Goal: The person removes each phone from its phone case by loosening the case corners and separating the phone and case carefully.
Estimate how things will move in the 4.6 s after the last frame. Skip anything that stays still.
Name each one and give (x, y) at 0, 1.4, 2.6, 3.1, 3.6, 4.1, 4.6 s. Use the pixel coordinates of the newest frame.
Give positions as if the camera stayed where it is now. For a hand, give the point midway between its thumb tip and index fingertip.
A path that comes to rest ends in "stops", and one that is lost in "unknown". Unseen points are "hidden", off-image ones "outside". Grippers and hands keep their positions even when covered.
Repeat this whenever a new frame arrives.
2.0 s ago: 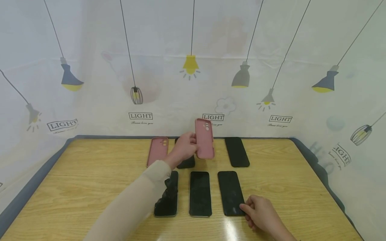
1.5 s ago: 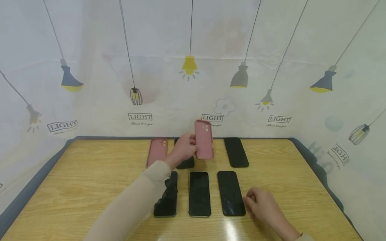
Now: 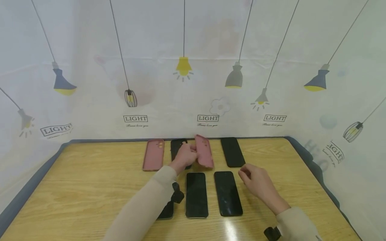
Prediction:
left hand: (199, 151) (196, 154) (202, 157) (205, 160) (203, 159) (201, 157) (199, 155)
right hand: (238, 170) (240, 166) (240, 159) (233, 161) (234, 160) (238, 152) (234, 152)

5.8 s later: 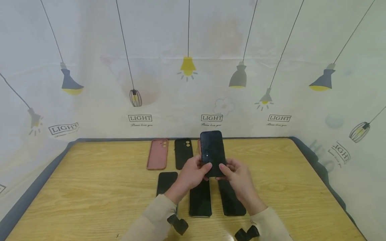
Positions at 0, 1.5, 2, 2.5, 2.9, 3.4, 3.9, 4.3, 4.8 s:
black smartphone: (213, 153) (219, 165) (219, 166) (219, 167) (218, 167) (219, 166) (215, 160) (212, 156) (209, 153)
black phone case: (213, 153) (219, 165) (219, 166) (219, 167) (218, 167) (219, 166) (215, 160) (212, 156) (209, 153)
left hand: (211, 159) (213, 171) (215, 172) (214, 173) (213, 171) (213, 169) (210, 165) (208, 162) (206, 160)
right hand: (218, 161) (228, 148) (230, 149) (229, 148) (228, 147) (227, 148) (224, 149) (221, 157) (216, 165)

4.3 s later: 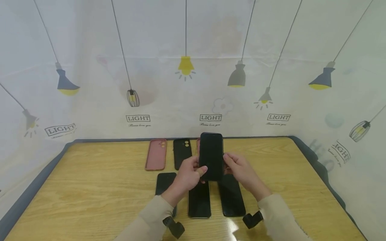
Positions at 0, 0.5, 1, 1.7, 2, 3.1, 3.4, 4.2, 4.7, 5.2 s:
right hand: (220, 158) (215, 166) (216, 167) (219, 172) (219, 171) (216, 169) (215, 168) (220, 171) (218, 174) (221, 174)

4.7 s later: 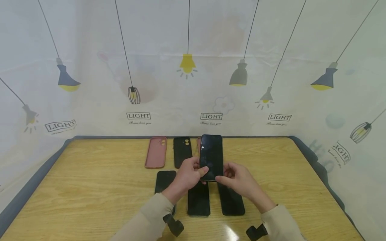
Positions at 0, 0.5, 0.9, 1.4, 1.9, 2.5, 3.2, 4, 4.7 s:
black smartphone: (212, 158) (214, 159) (216, 161) (217, 161) (218, 160) (226, 158) (236, 159) (251, 165) (257, 180)
black phone case: (212, 158) (214, 159) (215, 161) (216, 161) (217, 160) (221, 159) (218, 157) (223, 148) (227, 145)
left hand: (208, 165) (209, 168) (210, 170) (211, 169) (211, 169) (214, 169) (215, 165) (218, 156) (221, 154)
right hand: (218, 173) (221, 173) (223, 174) (224, 173) (225, 172) (234, 169) (244, 170) (259, 177) (266, 190)

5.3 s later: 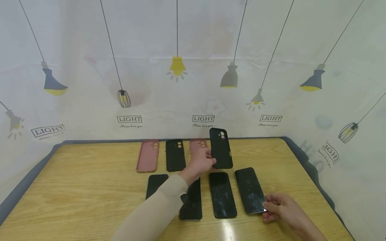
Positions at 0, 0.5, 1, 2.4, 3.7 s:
right hand: (261, 199) (260, 201) (260, 203) (248, 162) unknown

